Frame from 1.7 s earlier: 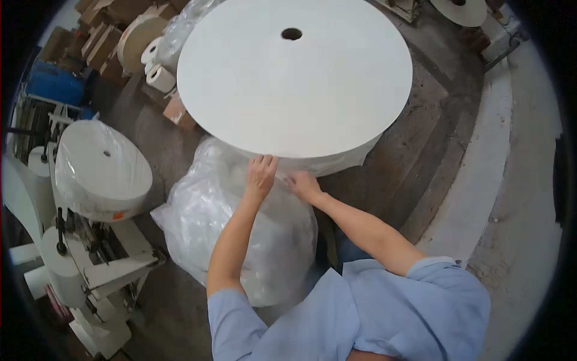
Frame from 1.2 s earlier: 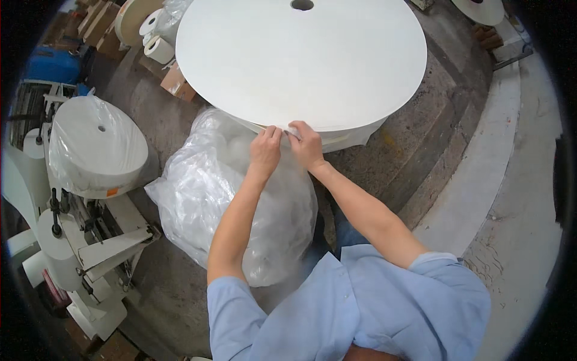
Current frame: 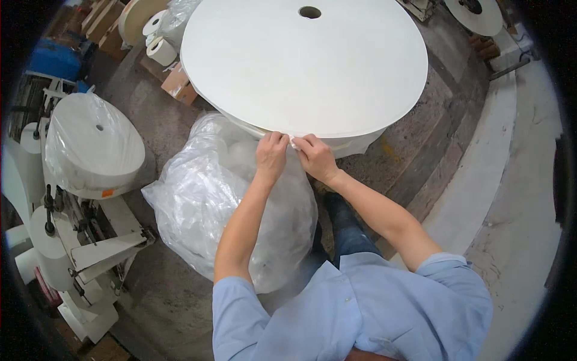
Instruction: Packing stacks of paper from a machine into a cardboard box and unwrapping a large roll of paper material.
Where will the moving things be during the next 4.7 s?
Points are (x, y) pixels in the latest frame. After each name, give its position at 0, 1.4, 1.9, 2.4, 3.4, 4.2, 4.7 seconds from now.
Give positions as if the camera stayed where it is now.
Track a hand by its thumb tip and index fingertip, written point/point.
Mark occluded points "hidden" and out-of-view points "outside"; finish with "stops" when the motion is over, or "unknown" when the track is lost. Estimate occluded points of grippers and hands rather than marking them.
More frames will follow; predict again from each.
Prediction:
clear plastic wrap of the large paper roll: (308, 147) (307, 121) stops
left hand: (284, 144)/(287, 139) (275, 253)/(269, 249) (296, 243)/(292, 241) (355, 226)/(348, 223) (408, 92)/(382, 80) (404, 90)/(379, 84) (427, 68)/(422, 68)
right hand: (302, 150)/(296, 141) (373, 220)/(377, 222) (372, 218)/(372, 211) (411, 235)/(410, 237) (463, 216)/(462, 218) (468, 122)/(467, 124) (469, 102)/(468, 106)

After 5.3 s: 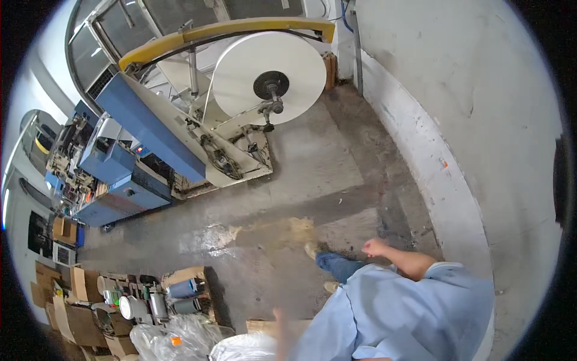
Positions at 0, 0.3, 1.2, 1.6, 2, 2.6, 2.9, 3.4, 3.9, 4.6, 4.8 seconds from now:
left hand: (285, 302)/(284, 301) (265, 315)/(264, 315) (206, 265)/(211, 271) (167, 249)/(171, 254) (175, 274)/(182, 279) (137, 255)/(138, 257) (124, 250)/(125, 250) (123, 264)/(124, 265) (105, 258)/(106, 259) (99, 269)/(100, 270) (96, 265)/(97, 267)
right hand: (361, 250)/(363, 251) (334, 244)/(336, 244) (231, 205)/(236, 204) (190, 206)/(195, 205) (160, 207)/(163, 207) (139, 206)/(141, 206) (133, 212)/(137, 212) (114, 222)/(116, 222) (107, 221)/(110, 221) (96, 237)/(98, 236) (90, 240)/(91, 240)

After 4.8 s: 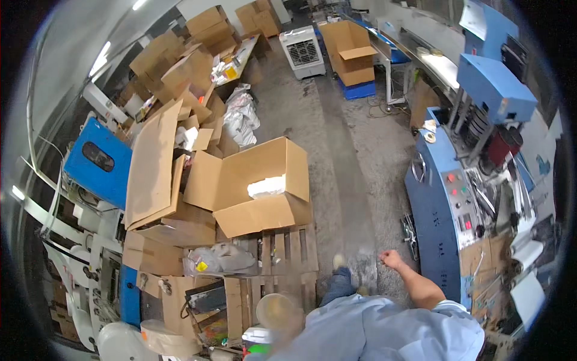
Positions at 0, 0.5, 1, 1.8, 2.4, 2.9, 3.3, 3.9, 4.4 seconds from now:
left hand: (314, 320)/(311, 318) (317, 233)/(315, 233) (311, 195)/(310, 198) (347, 115)/(344, 118) (371, 60)/(379, 67) (391, 72)/(392, 77) (379, 63)/(388, 70) (367, 52)/(369, 55) (386, 61)/(389, 71)
right hand: (380, 256)/(381, 259) (403, 236)/(403, 240) (380, 190)/(381, 194) (356, 99)/(358, 100) (372, 76)/(378, 74) (406, 64)/(398, 65) (373, 57)/(379, 54) (388, 131)/(391, 135) (379, 62)/(389, 64)

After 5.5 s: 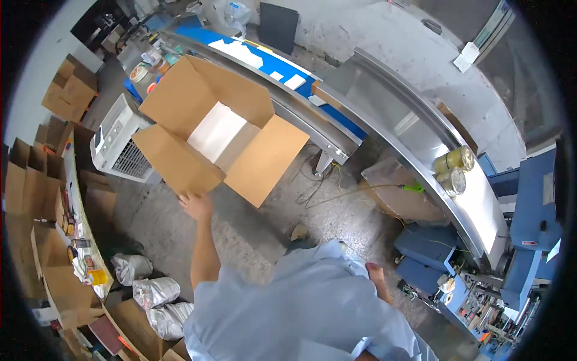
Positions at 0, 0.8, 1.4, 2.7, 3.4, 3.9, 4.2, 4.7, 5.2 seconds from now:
clear glass jar: (452, 181) (452, 181) (452, 181) (421, 146) (399, 109) stops
long stack of white paper sheets: (474, 217) (474, 217) (474, 217) (472, 202) (477, 205) (464, 203) (465, 203) (459, 197) (447, 180)
open cardboard box with paper stacks inside: (216, 131) (238, 121) stops
left hand: (204, 190)/(188, 187) (337, 189)/(340, 176) (419, 191)/(418, 168) (422, 154)/(429, 127) (438, 144)/(430, 137) (442, 179)/(441, 171) (442, 182)/(443, 171) (438, 179)/(436, 165) (421, 143)/(413, 132)
right hand: (366, 265)/(366, 265) (370, 270)/(364, 273) (440, 202)/(456, 199) (450, 199)/(459, 191) (449, 199)/(457, 193) (473, 238)/(478, 240) (472, 238)/(475, 238) (471, 225)/(471, 228) (472, 201)/(471, 205)

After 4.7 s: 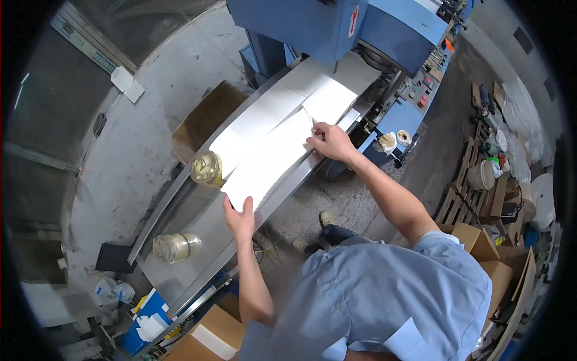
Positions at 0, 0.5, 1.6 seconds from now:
long stack of white paper sheets: (270, 162) (245, 189) (245, 192)
left hand: (247, 198)/(231, 193) (207, 220)/(197, 219) (210, 217)/(187, 214)
right hand: (311, 139)/(317, 131) (277, 137)/(286, 128) (257, 179)/(272, 137)

